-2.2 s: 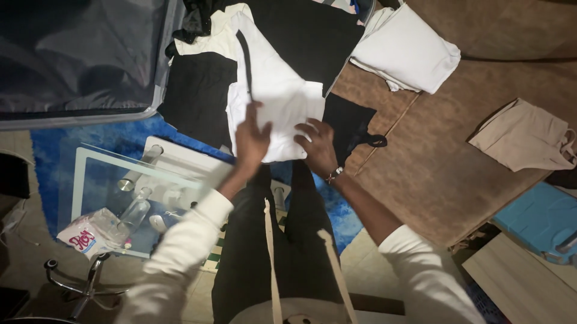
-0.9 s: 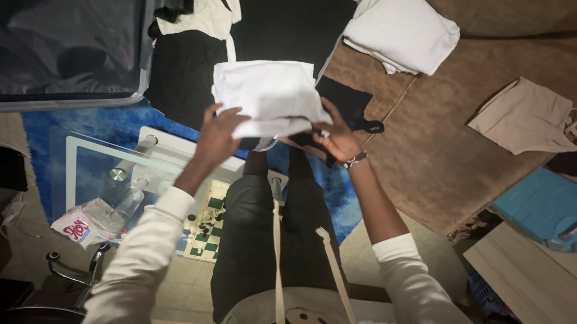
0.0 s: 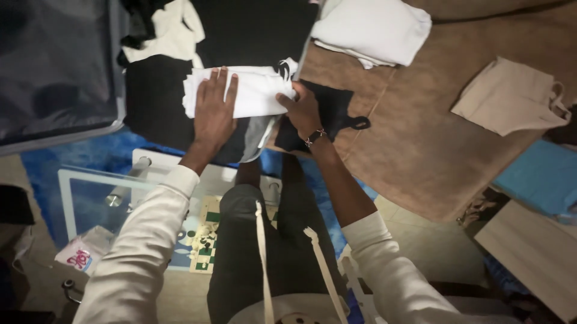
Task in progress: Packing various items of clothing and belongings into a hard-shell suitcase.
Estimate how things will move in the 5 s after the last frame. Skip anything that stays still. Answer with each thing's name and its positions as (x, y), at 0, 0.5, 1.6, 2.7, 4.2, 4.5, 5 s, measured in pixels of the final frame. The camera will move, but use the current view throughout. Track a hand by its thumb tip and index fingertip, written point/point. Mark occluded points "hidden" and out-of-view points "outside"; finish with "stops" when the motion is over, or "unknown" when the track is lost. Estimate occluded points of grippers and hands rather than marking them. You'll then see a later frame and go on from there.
white top with black trim: (243, 91) (388, 45) (379, 37) (394, 25) stops
small folded black garment: (160, 99) (160, 99) (160, 99) (181, 113) (338, 108) (330, 109) (322, 113)
left hand: (232, 114)/(234, 76) (364, 42)/(393, 23) (359, 35)/(398, 11) (166, 127)/(128, 100) (320, 111)/(312, 96) (315, 116)/(299, 97) (311, 138)/(314, 116)
right hand: (277, 96)/(282, 85) (424, 62)/(430, 55) (395, 36)/(416, 14) (187, 127)/(184, 118) (359, 137)/(359, 124) (345, 126)/(363, 118) (334, 132)/(351, 115)

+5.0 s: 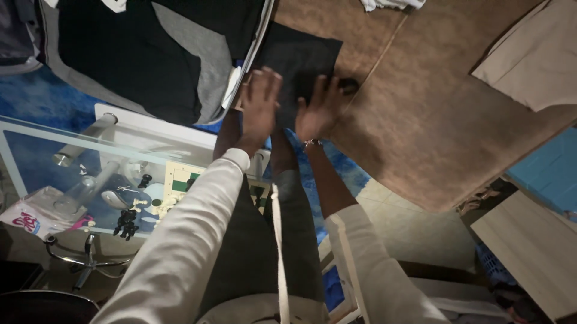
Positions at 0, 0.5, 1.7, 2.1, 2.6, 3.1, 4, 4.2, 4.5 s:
small folded black garment: (126, 61) (126, 61) (115, 71) (95, 90) (72, 128) (77, 152) (297, 103) (325, 79) (324, 65)
left hand: (275, 102)/(277, 74) (267, 113)/(273, 88) (60, 79)/(109, 75) (57, 93)/(54, 71) outside/(7, 110) outside (268, 125)/(269, 116) (322, 91)/(306, 64) (318, 72)/(323, 39)
right hand: (300, 96)/(323, 75) (283, 106)/(293, 81) (174, 118)/(167, 103) (105, 162)/(93, 141) outside/(16, 37) (106, 93)/(97, 107) (341, 103)/(330, 105) (356, 93)/(347, 88) (333, 87)/(359, 77)

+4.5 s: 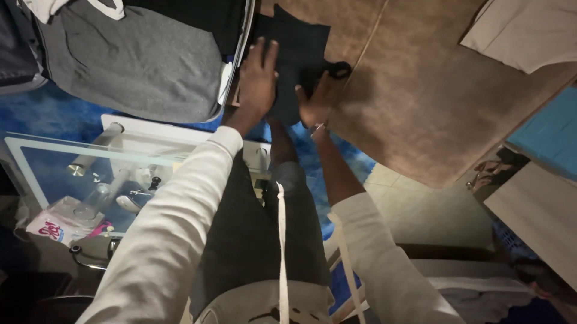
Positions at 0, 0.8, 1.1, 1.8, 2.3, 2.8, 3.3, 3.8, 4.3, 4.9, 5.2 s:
folded gray shorts: (133, 67) (133, 67) (137, 79) (146, 93) (175, 127) (224, 131) (344, 136) (454, 154) (433, 130) (439, 127) (439, 127)
left hand: (275, 74)/(273, 41) (246, 104)/(247, 86) (168, 131)/(173, 128) (115, 137)/(140, 133) (93, 156)/(120, 129) (68, 122)/(112, 88) (264, 107)/(298, 106) (394, 128)/(412, 137) (371, 110)/(365, 112) (445, 158)/(451, 112) (432, 160)/(448, 113)
right hand: (297, 87)/(322, 73) (250, 97)/(256, 81) (176, 105)/(188, 83) (122, 140)/(132, 122) (168, 186)/(175, 163) (266, 195)/(269, 168) (416, 204)/(417, 189) (527, 191)/(531, 172) (499, 152)/(517, 133) (484, 144)/(513, 125) (478, 144)/(509, 125)

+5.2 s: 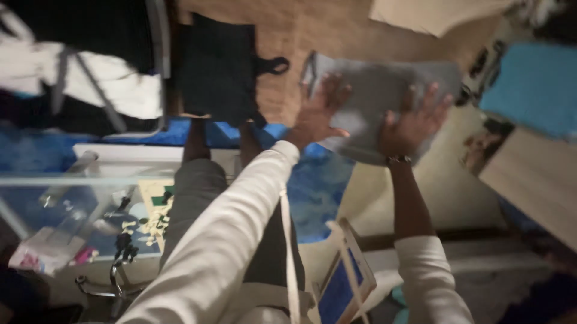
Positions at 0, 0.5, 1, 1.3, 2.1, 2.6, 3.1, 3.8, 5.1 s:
large black garment: (95, 29) (95, 29) (95, 29) (95, 29) (58, 7) (39, 6) (36, 10) outside (210, 93)
cream strappy top: (2, 56) (2, 56) (2, 56) (2, 56) outside (6, 58) stops
left hand: (348, 136)/(348, 85) (181, 136)/(168, 108) (28, 134)/outside outside outside (34, 103)/(30, 88) (66, 68)/(73, 70) outside/(16, 49) (194, 114)/(180, 99)
right hand: (387, 110)/(411, 84) (299, 122)/(312, 98) (39, 108)/(26, 91) (41, 63)/(60, 49) (50, 22)/(71, 23) (20, 15)/outside outside outside (238, 107)/(238, 92)

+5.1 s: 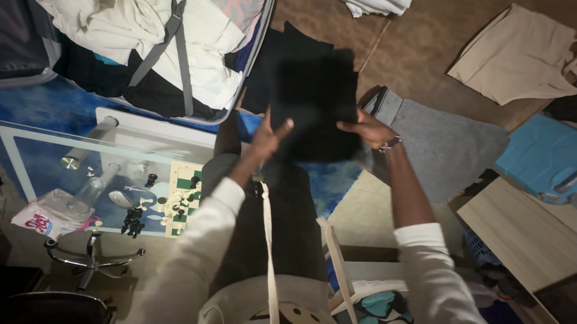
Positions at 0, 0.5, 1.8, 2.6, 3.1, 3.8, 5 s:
large black garment: (314, 108) (301, 72) (299, 85) stops
cream strappy top: (104, 14) (104, 14) (104, 14) (104, 14) (115, 26) (87, 72) (204, 89)
gray suitcase buckle strap: (173, 34) (173, 34) (162, 32) (137, 83) (134, 87) stops
gray suitcase buckle strap: (179, 6) (179, 6) outside outside hidden hidden hidden
left hand: (292, 123)/(272, 102) (288, 99)/(286, 68) (137, 26)/(112, 19) (137, 52)/(136, 50) (76, 70)/(3, 52) outside/(12, 65) (129, 51)/(186, 59)
right hand: (338, 128)/(335, 112) (303, 106)/(324, 88) (149, 14)/(150, 20) outside (95, 26)/outside (17, 49)/outside (164, 109)/(164, 95)

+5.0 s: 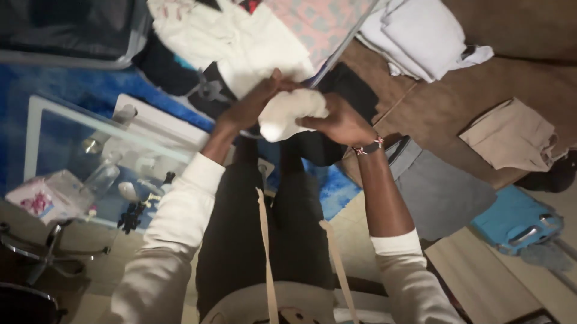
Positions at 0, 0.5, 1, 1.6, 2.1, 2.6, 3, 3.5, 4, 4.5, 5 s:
cream strappy top: (290, 112) (372, 88) (444, 52) (424, 38) (428, 19) stops
cream shorts: (257, 52) (257, 52) (257, 52) (257, 52) (257, 52) (257, 52) (233, 54) (226, 58) (229, 60) (247, 62) (241, 36)
left hand: (275, 76)/(304, 90) (384, 91)/(382, 78) (451, 51)/(452, 37) (416, 38)/(430, 20) (405, 58)/(424, 30) (250, 81)/(232, 70) (231, 73)/(230, 70) (224, 97)/(228, 90) (222, 83)/(226, 74) (208, 79)/(196, 56) (211, 73)/(214, 57)
right hand: (297, 129)/(295, 117) (395, 95)/(398, 80) (471, 60)/(480, 47) (446, 35)/(472, 18) (423, 38)/(452, 14) (320, 48)/(323, 31) (246, 79)/(253, 56) (257, 90)/(260, 56) (253, 67)/(267, 35) (278, 73)/(280, 54) (288, 69)/(291, 55)

